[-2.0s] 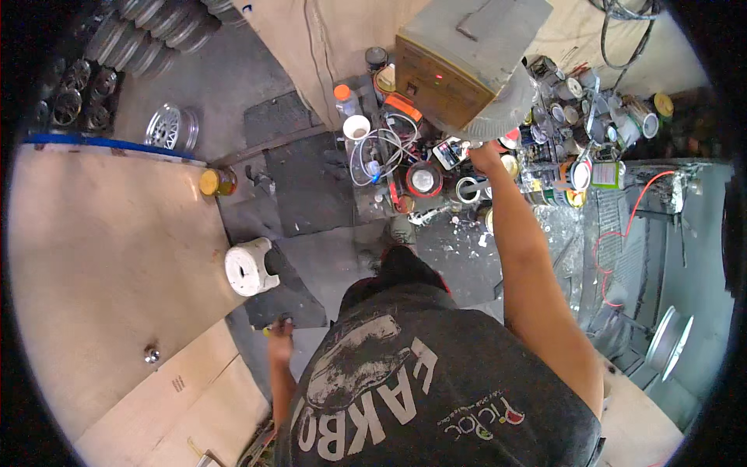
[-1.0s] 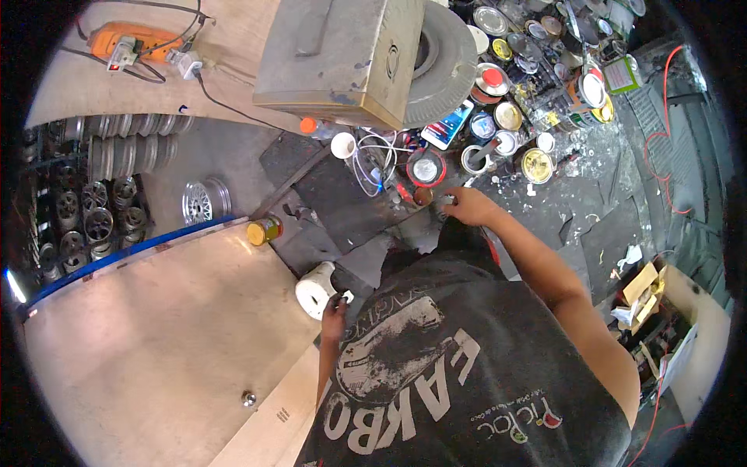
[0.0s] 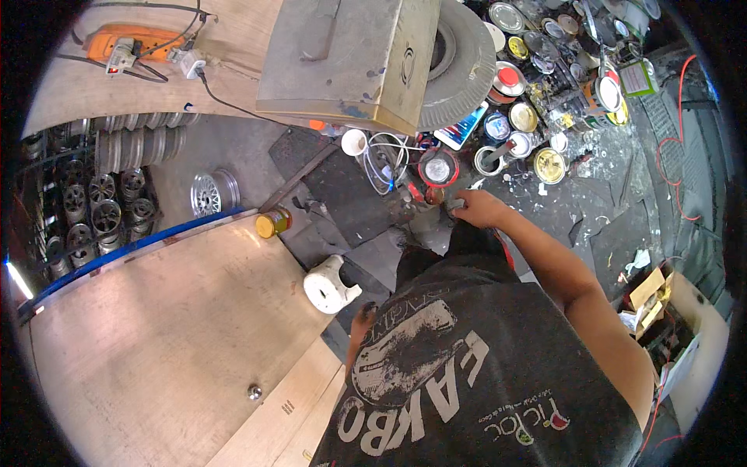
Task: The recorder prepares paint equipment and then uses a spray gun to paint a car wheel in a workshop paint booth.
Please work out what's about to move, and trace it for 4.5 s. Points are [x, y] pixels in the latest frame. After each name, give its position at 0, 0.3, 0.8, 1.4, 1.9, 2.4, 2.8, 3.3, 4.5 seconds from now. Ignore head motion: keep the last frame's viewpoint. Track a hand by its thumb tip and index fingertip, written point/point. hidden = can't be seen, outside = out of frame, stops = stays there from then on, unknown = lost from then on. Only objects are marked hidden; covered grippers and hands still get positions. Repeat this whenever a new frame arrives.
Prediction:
right hand: [456, 215]/[456, 196] [451, 215]/[451, 197] [456, 212]/[458, 195] [451, 210]/[451, 195] [453, 194]/[449, 162] [451, 169]/[458, 134] [453, 163]/[461, 128] [456, 160]/[465, 127] [450, 158]/[456, 131]

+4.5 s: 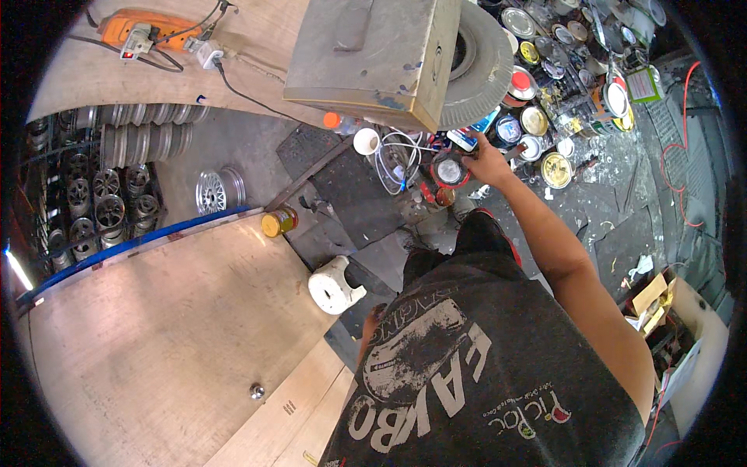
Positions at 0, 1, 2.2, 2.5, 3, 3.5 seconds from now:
left hand: [386, 309]/[384, 304] [385, 309]/[383, 302] [342, 281]/[344, 275] [346, 310]/[347, 302] [347, 231]/[344, 224] [460, 156]/[457, 125]
right hand: [464, 161]/[471, 134] [465, 162]/[476, 130] [478, 139]/[500, 111] [484, 142]/[509, 117] [484, 270]/[498, 262] [520, 285]/[525, 279]

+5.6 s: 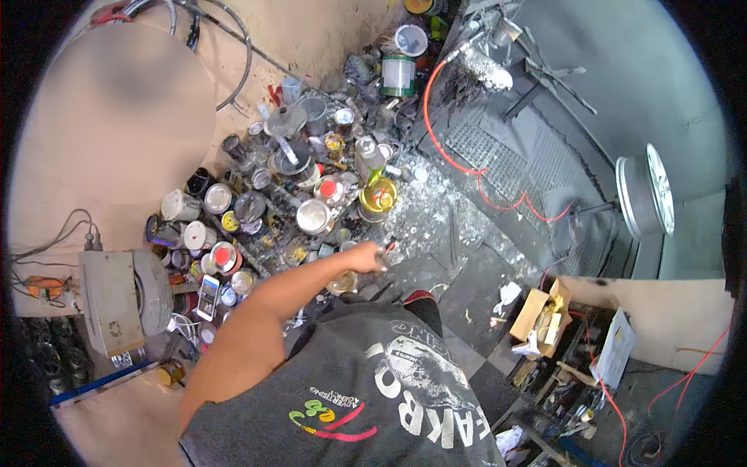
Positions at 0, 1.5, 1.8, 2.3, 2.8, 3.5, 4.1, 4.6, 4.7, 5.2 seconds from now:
metal spray gun with paint cup: [495, 37] [418, 45] [464, 48] [574, 161] [605, 237] [633, 214] [643, 226] [643, 209] [646, 213] [653, 227]
silver five-double-spoke car wheel: [645, 193] [645, 193] [645, 193] [645, 193] [645, 193] [645, 193] [639, 184] [626, 191] [622, 192] [626, 184]
red air hose: [473, 172] [473, 172] [537, 166] [560, 201] [533, 189] [565, 215] hidden hidden hidden [559, 232]
left hand: [392, 272]/[389, 267] [372, 95]/[365, 93] [406, 100]/[399, 96] [523, 178]/[521, 171] [571, 236]/[570, 243] [594, 199]/[605, 193] [604, 202]/[613, 203] [609, 167]/[616, 167] [610, 159]/[614, 159] [602, 146]/[606, 141]
right hand: [448, 363]/[455, 357] [464, 189]/[469, 188] [460, 127]/[462, 125] [560, 144]/[580, 152] [601, 218]/[609, 224] [607, 221]/[609, 224] [625, 225]/[625, 234] [630, 203]/[630, 209] [630, 209]/[631, 216] [625, 235]/[627, 248]

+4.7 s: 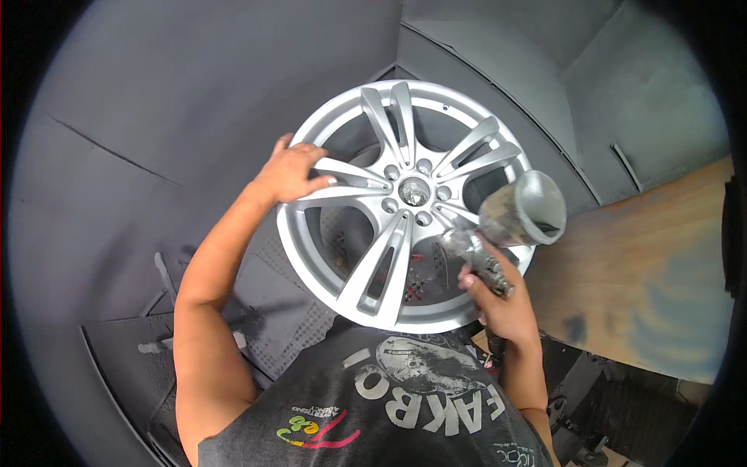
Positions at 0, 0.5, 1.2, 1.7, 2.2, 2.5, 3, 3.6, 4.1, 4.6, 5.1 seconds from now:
metal spray gun with paint cup: [493, 241] [533, 285] [425, 357] [405, 338] [382, 324] [435, 317] [407, 362] [376, 354] [397, 309] [339, 301] [378, 293]
silver five-double-spoke car wheel: [409, 201] [391, 175] [411, 262] [404, 256] [404, 249] [409, 234] [396, 225] [374, 233] [360, 236] [356, 227] [357, 224]
red air hose: hidden [456, 401] hidden hidden hidden hidden [355, 267] hidden hidden hidden hidden
left hand: [334, 184]/[330, 154] [309, 199]/[295, 172] [353, 317]/[382, 310] [338, 317]/[352, 288] [319, 252]/[301, 206] [358, 157]/[337, 103] [502, 266]/[519, 219] [322, 302]/[356, 305] [326, 270]/[346, 231] [313, 268]/[325, 217] [319, 262]/[330, 214]
right hand: [468, 279]/[473, 242] [504, 303]/[519, 275] [405, 379]/[409, 350] [389, 365]/[389, 333] [363, 357]/[358, 322] [384, 353]/[399, 305] [373, 355]/[402, 342] [344, 362]/[369, 341] [364, 315]/[389, 295] [306, 316]/[324, 294] [349, 301]/[374, 281]

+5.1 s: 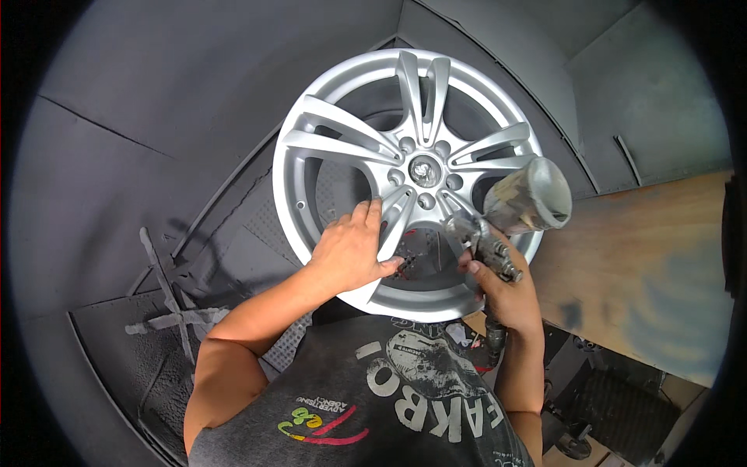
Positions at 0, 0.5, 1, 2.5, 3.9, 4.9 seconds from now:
metal spray gun with paint cup: [497, 229] [504, 207] [504, 191] [586, 306] [431, 390] [398, 355]
silver five-double-spoke car wheel: [417, 182] [416, 179] [427, 171] [430, 174] [453, 208] [453, 208]
red air hose: hidden hidden hidden [466, 361] [413, 326] [506, 354]
left hand: [396, 260]/[372, 199] [396, 260]/[374, 199] [362, 116]/[347, 96] [335, 144]/[323, 100] [416, 380]/[409, 383] [415, 360]/[406, 342]
right hand: [475, 262]/[479, 225] [476, 233]/[483, 204] [480, 218]/[485, 188] [559, 313]/[572, 295] [422, 407]/[425, 391] [399, 376]/[398, 362]

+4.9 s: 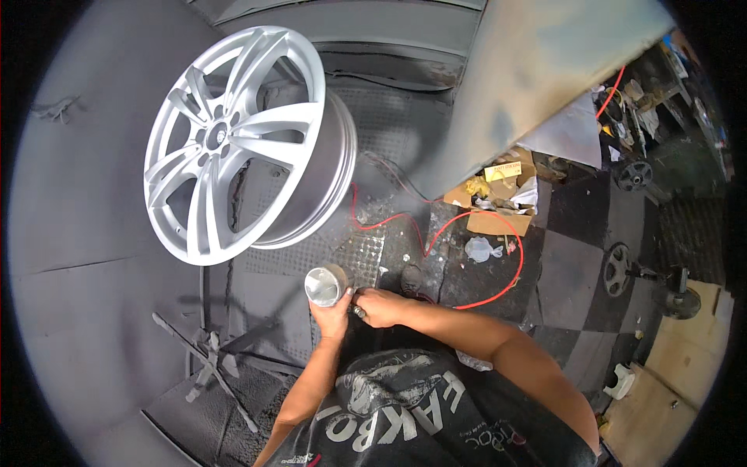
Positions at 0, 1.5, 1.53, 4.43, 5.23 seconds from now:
metal spray gun with paint cup: [338, 297] [302, 225] [303, 223] [326, 202] [326, 201]
silver five-double-spoke car wheel: [245, 145] [245, 145] [245, 145] [227, 223] [210, 222]
red air hose: [490, 216] [354, 216] stops
left hand: [351, 292]/[331, 279] [287, 226]/[271, 219] [286, 228]/[270, 222] [283, 266]/[270, 251] [269, 254]/[250, 243]
right hand: [365, 317]/[357, 303] [313, 236]/[305, 228] [314, 233]/[307, 225] [327, 209]/[324, 208] [327, 207]/[323, 206]

